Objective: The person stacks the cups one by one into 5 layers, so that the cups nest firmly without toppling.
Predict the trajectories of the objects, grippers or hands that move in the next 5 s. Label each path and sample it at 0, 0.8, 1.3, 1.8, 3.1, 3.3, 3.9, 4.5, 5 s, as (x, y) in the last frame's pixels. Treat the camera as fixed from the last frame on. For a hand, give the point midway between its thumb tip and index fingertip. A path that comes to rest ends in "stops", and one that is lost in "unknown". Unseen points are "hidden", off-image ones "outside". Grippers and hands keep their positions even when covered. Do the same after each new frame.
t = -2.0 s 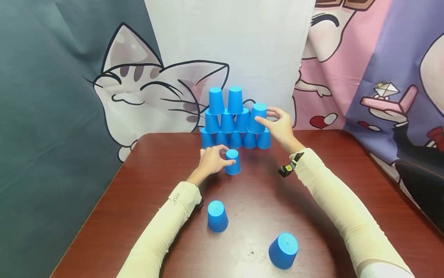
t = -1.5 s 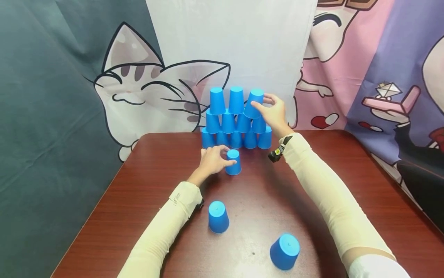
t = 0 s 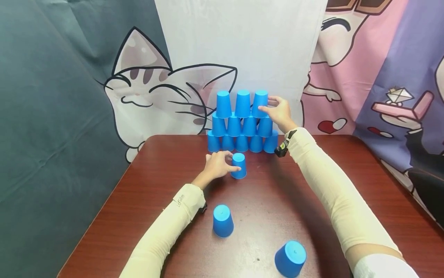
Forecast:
blue plastic cup: (239, 165) (239, 165) (238, 165) (238, 151) (231, 96) (232, 88) (232, 81) stops
left hand: (237, 162) (237, 162) (236, 161) (235, 147) (229, 91) (230, 82) (230, 75) (230, 76) (227, 79)
right hand: (264, 101) (274, 128) (273, 155) (281, 188) (297, 246) (297, 249) (299, 252) (295, 256) (296, 260)

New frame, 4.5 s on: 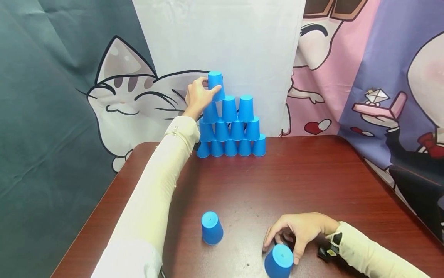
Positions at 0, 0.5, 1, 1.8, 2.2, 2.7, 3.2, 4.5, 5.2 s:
blue plastic cup: (279, 261) (279, 262) (277, 259) (263, 226) (259, 196) (257, 157) (248, 129) (241, 84) (237, 85)
left hand: (213, 81) (211, 85) (207, 90) (206, 111) (208, 114) (208, 117) (210, 118) (221, 135) (228, 186)
right hand: (281, 258) (282, 262) (280, 258) (265, 224) (262, 194) (261, 155) (252, 124) (243, 81) (240, 81)

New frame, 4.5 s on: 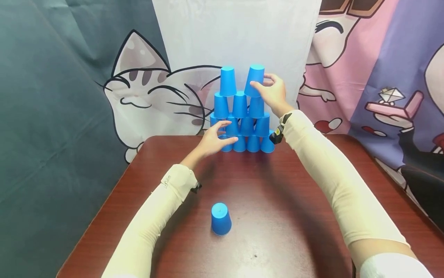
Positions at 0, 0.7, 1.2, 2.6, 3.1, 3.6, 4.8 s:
blue plastic cup: (221, 219) (221, 219) (221, 219) (232, 198) (239, 174) (238, 148) (245, 67)
left hand: (233, 130) (239, 180) (220, 203) (233, 193) (239, 167) (236, 140) (241, 55)
right hand: (257, 77) (253, 77) (255, 80) (264, 91) (267, 96) (265, 101) (252, 122)

